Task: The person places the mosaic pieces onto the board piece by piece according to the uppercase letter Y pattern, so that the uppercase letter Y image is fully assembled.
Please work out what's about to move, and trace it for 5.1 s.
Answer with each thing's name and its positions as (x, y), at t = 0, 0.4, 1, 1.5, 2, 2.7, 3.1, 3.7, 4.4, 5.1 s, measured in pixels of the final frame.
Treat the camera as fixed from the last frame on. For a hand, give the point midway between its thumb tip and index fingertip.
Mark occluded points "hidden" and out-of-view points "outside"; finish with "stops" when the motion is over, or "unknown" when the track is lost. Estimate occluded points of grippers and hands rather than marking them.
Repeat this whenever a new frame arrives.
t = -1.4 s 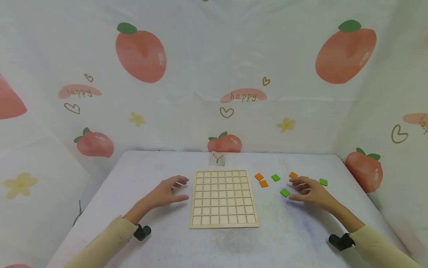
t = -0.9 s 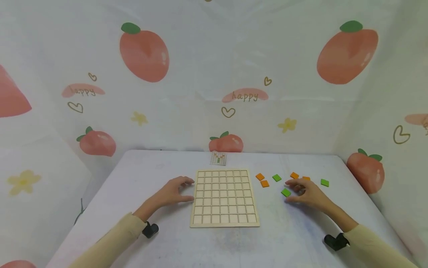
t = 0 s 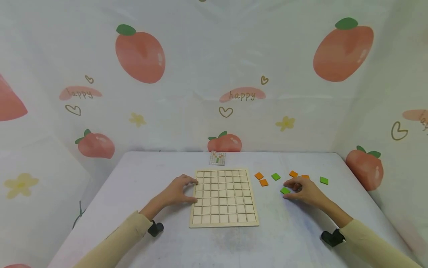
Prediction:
green square mosaic tile: (285, 191) (284, 191) (281, 190) (274, 191) (269, 196) (248, 204) (240, 207) (233, 207) (224, 209) (224, 209)
right hand: (283, 193) (284, 194) (281, 192) (274, 194) (269, 198) (247, 208) (238, 210) (232, 210) (221, 213) (221, 212)

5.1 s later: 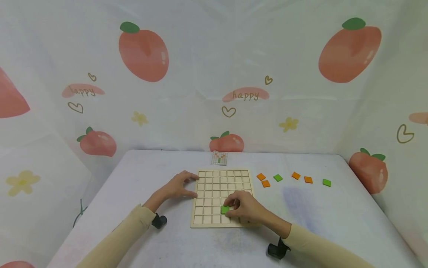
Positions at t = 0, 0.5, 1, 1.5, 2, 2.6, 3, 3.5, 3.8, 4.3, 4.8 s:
right hand: (223, 213) (222, 213) (222, 212) (223, 212) (241, 207) (278, 190) (286, 184) (281, 180) stops

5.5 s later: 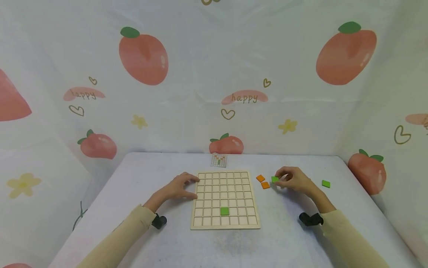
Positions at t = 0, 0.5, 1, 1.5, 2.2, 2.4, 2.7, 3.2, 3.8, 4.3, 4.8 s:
green square mosaic tile: (275, 179) (269, 184) (257, 191) (246, 197) (232, 199) (228, 200) (226, 202) stops
right hand: (275, 183) (268, 187) (257, 194) (244, 200) (229, 202) (225, 203) (222, 205) stops

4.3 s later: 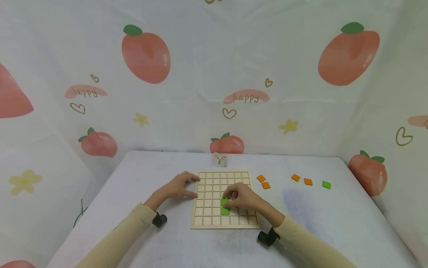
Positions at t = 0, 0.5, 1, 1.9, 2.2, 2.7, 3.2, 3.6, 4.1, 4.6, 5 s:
right hand: (221, 205) (221, 205) (221, 205) (250, 201) (268, 198) (289, 198) (307, 195) (317, 191) (323, 184) (325, 184) (326, 187)

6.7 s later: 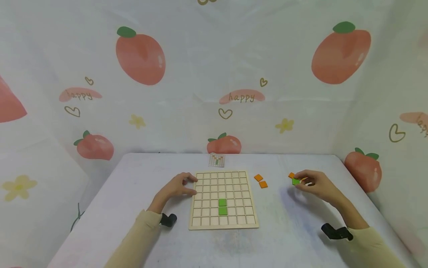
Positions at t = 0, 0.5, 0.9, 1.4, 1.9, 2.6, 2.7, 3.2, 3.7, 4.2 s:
green square mosaic tile: (296, 182) (275, 188) (260, 191) (245, 193) (235, 191) (224, 193) stops
right hand: (295, 185) (274, 192) (258, 194) (242, 195) (232, 194) (220, 196) stops

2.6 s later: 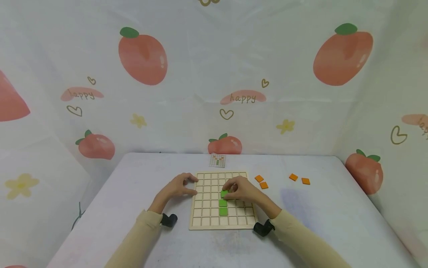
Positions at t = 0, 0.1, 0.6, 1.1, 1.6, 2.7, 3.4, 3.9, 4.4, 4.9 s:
right hand: (221, 196) (220, 197) (219, 197) (219, 197) (219, 196) (262, 192) (269, 187) (263, 188) stops

